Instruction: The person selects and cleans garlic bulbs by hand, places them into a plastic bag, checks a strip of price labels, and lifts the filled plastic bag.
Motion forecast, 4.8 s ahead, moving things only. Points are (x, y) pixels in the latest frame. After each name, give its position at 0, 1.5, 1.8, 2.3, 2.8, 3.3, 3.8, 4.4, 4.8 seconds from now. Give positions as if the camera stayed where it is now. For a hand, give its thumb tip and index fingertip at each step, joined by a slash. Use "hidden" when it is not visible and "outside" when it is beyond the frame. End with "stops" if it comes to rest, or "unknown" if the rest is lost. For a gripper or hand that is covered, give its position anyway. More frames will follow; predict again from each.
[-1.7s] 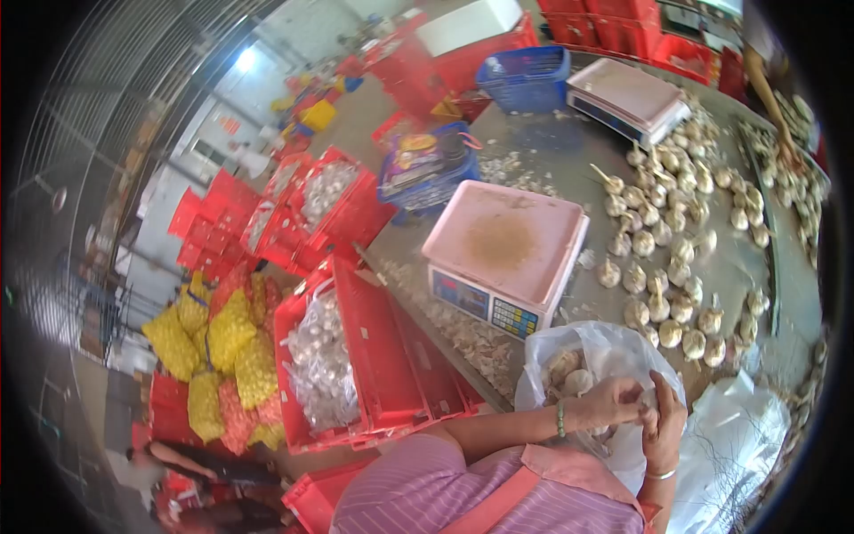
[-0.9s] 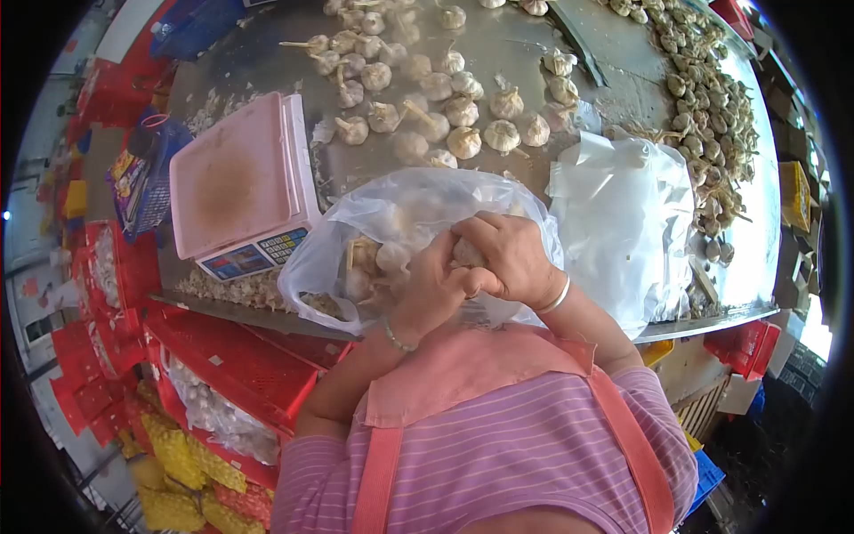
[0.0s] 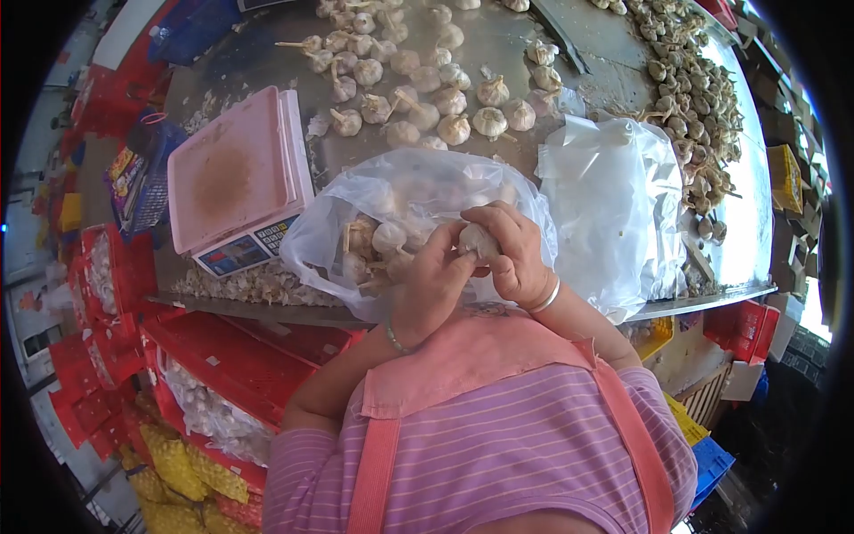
garlic bulb with loose skin: (476, 243) (472, 317) (473, 309) (476, 296) (469, 282) (465, 271) (464, 274) (447, 286) (446, 290)
left hand: (471, 252)/(480, 226) (483, 334)/(489, 305) (478, 324)/(484, 315) (465, 311)/(484, 296) (454, 264)/(470, 261) (465, 285)/(463, 255) (466, 288)/(461, 249) (446, 274)/(452, 270) (440, 275)/(443, 276)
right hand: (492, 262)/(472, 215) (452, 341)/(482, 309) (452, 333)/(474, 303) (486, 306)/(483, 271) (494, 283)/(488, 253) (486, 281)/(475, 251) (485, 286)/(476, 252) (467, 307)/(460, 272) (454, 311)/(456, 273)

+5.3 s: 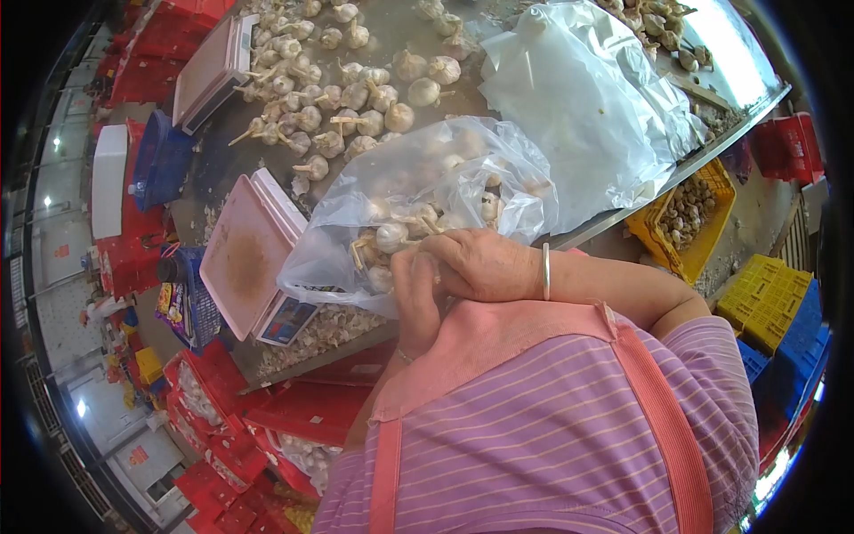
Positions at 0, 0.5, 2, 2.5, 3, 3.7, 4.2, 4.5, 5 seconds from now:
garlic bulb with loose skin: (429, 242) (417, 228) (443, 214) (438, 236) (444, 231) (432, 231) (445, 237) (437, 225) (403, 219)
left hand: (418, 259)/(429, 249) (401, 229)/(400, 216) (423, 218)/(423, 188) (417, 242)/(414, 188) (408, 229)/(423, 184) (405, 205)/(422, 185) (415, 198)/(438, 188) (402, 200)/(432, 190) (423, 226)/(395, 209)
right hand: (448, 275)/(431, 248) (426, 222)/(403, 212) (461, 230)/(447, 194) (465, 233)/(453, 213) (454, 232)/(446, 213) (455, 230)/(453, 210) (468, 193)/(465, 198) (576, 131)/(562, 125) (705, 128)/(699, 115)

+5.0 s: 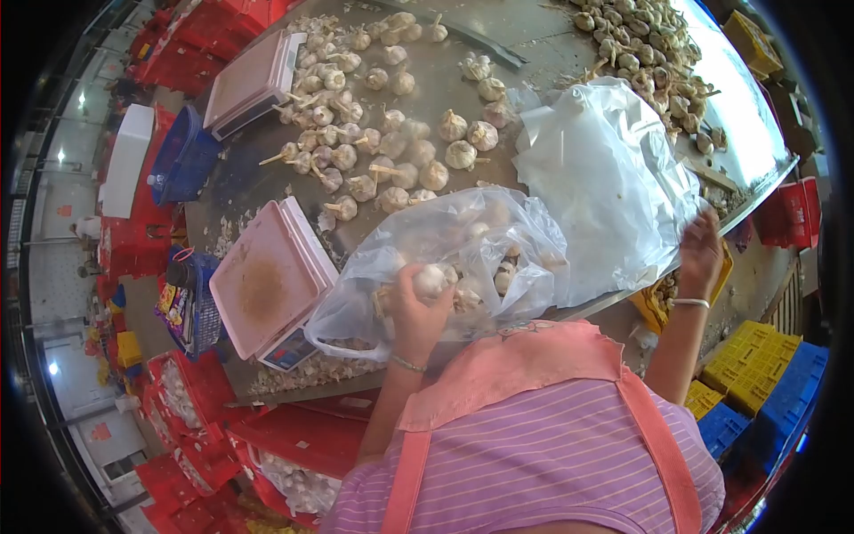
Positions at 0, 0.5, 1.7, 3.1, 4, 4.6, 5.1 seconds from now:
garlic bulb with thick stem: (432, 175) (427, 174) (380, 272) hidden hidden hidden hidden
white garlic bulb with long stem: (422, 152) (422, 152) (416, 152) (408, 254) (407, 283) (419, 277) hidden
white garlic bulb with pointed stem: (460, 155) (460, 155) (460, 155) (460, 155) (449, 164) (447, 233) (428, 250)
left hand: (449, 290)/(426, 270) (443, 300)/(423, 273) (337, 255)/(375, 249) (400, 261)/(406, 241) (415, 285)/(396, 271) (426, 276)/(403, 263) (415, 255)/(402, 233)
right hand: (711, 220)/(707, 208) (429, 177)/(424, 155) (404, 161)/(401, 143) (422, 242)/(404, 228) (450, 140)/(425, 148) (446, 196)/(416, 225) (428, 231)/(407, 226)

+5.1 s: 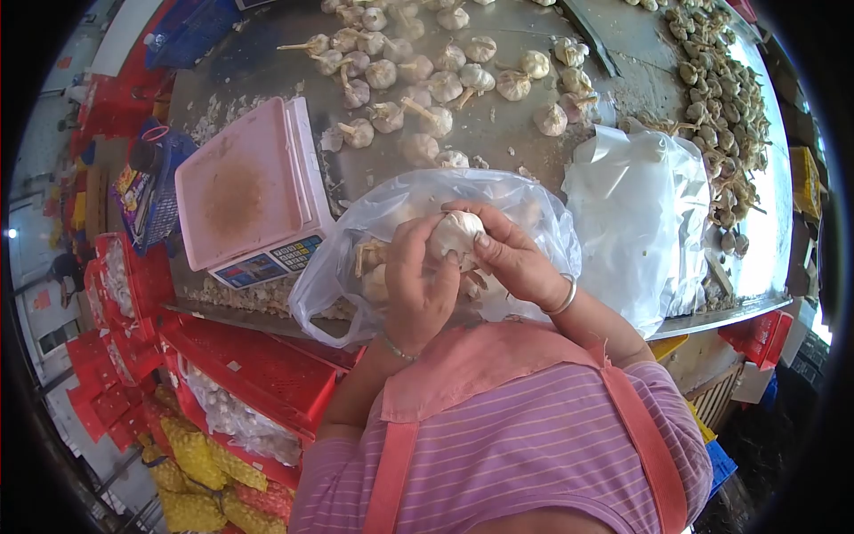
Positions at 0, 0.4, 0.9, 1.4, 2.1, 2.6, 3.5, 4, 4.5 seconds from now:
white garlic bulb with pointed stem: (458, 238) (468, 238) (720, 354) hidden hidden hidden hidden hidden hidden
pinkish garlic bulb with short stem: (550, 120) (550, 120) (550, 120) (554, 119) (564, 175) (481, 257) hidden hidden (441, 255)
left hand: (451, 250)/(444, 215) (433, 237)/(447, 223) (472, 260)/(474, 250) (451, 270)/(448, 262) (455, 256)/(454, 253) (439, 231)/(466, 210) (401, 243)/(397, 221) (390, 252)/(382, 237) (411, 281)/(431, 229)
right hand: (480, 232)/(450, 206) (488, 218)/(457, 204) (724, 367)/(727, 335) (566, 151)/(581, 113) (608, 147)/(568, 155) (486, 286)/(470, 225) (443, 168)/(426, 159) (462, 153)/(453, 116) (454, 300)/(431, 232)

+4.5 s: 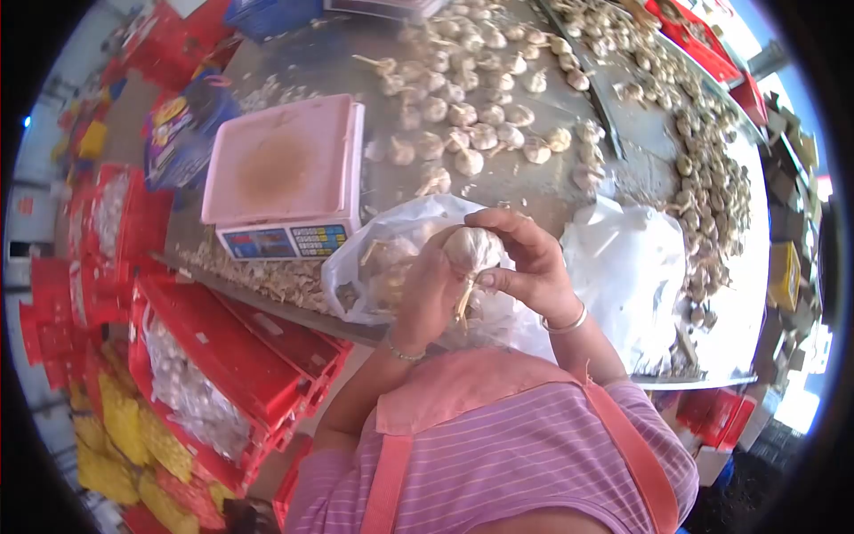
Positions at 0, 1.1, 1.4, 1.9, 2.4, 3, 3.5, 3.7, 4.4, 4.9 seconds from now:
pinkish garlic bulb with short stem: (471, 251) (484, 264) (466, 269) (421, 264) (409, 250) (409, 250) hidden hidden hidden hidden
cream garlic bulb with short stem: (536, 151) (536, 151) (536, 151) (545, 170) (553, 190) (525, 225) (486, 231) (492, 233) (538, 239) (682, 412)
left hand: (451, 257)/(469, 227) (463, 255)/(479, 232) (450, 266)/(457, 242) (422, 281)/(408, 252) (443, 299)/(447, 271) (470, 260)/(477, 249) (479, 251)/(467, 219) (489, 263)/(470, 223) (491, 240)/(478, 214) (437, 191)/(438, 173)
right hand: (482, 279)/(478, 220) (493, 293)/(475, 235) (463, 299)/(461, 239) (536, 185)/(556, 158) (579, 190)/(551, 178) (546, 239)/(506, 211) (504, 252)/(478, 208) (504, 256)/(482, 207) (565, 235)/(532, 220) (677, 436)/(680, 413)

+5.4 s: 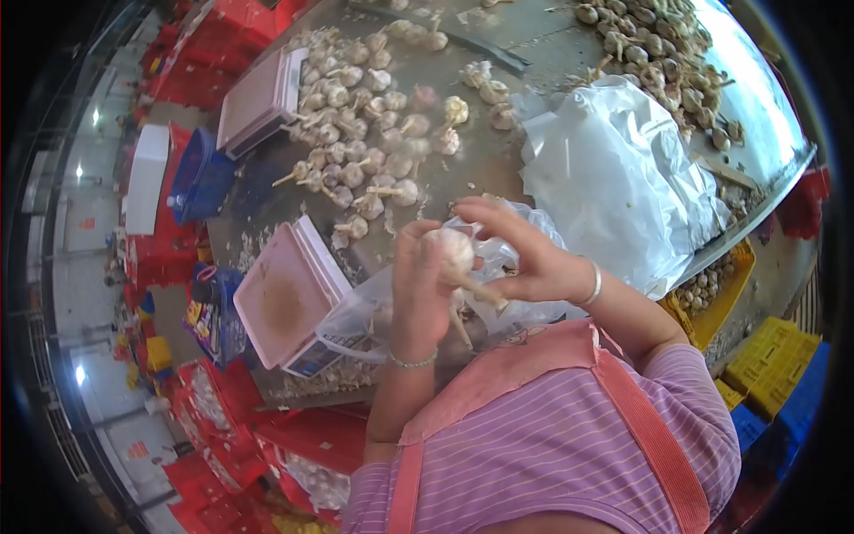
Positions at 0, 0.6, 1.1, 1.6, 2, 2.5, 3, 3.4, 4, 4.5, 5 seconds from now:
large garlic bulb with long stem: (447, 254) (459, 259) (445, 267) (412, 309) (413, 301) (416, 306) hidden hidden hidden hidden hidden
purplish garlic bulb: (504, 116) (504, 116) (504, 116) (505, 112) (514, 136) (493, 180) (428, 297) (403, 311) hidden hidden hidden
round yellowish garlic bulb: (494, 92) (494, 92) (494, 92) (494, 92) (494, 92) (494, 92) (494, 92) (490, 93) (499, 139) (477, 213) (433, 275)
left hand: (428, 241)/(438, 223) (439, 269)/(443, 229) (418, 276)/(431, 237) (422, 312)/(403, 299) (418, 307)/(404, 290) (421, 309)/(403, 292) (410, 288)/(422, 271) (414, 308)/(390, 286) (443, 301)/(417, 272) (374, 313)/(355, 300) (351, 344)/(356, 339)
right hand: (481, 288)/(464, 208) (473, 306)/(439, 235) (456, 307)/(428, 234) (496, 123)/(495, 97) (495, 113)/(487, 105) (523, 141)/(461, 168) (418, 315)/(394, 268) (484, 101)/(486, 81) (507, 94)/(467, 115) (455, 176)/(434, 211) (408, 297)/(402, 273)

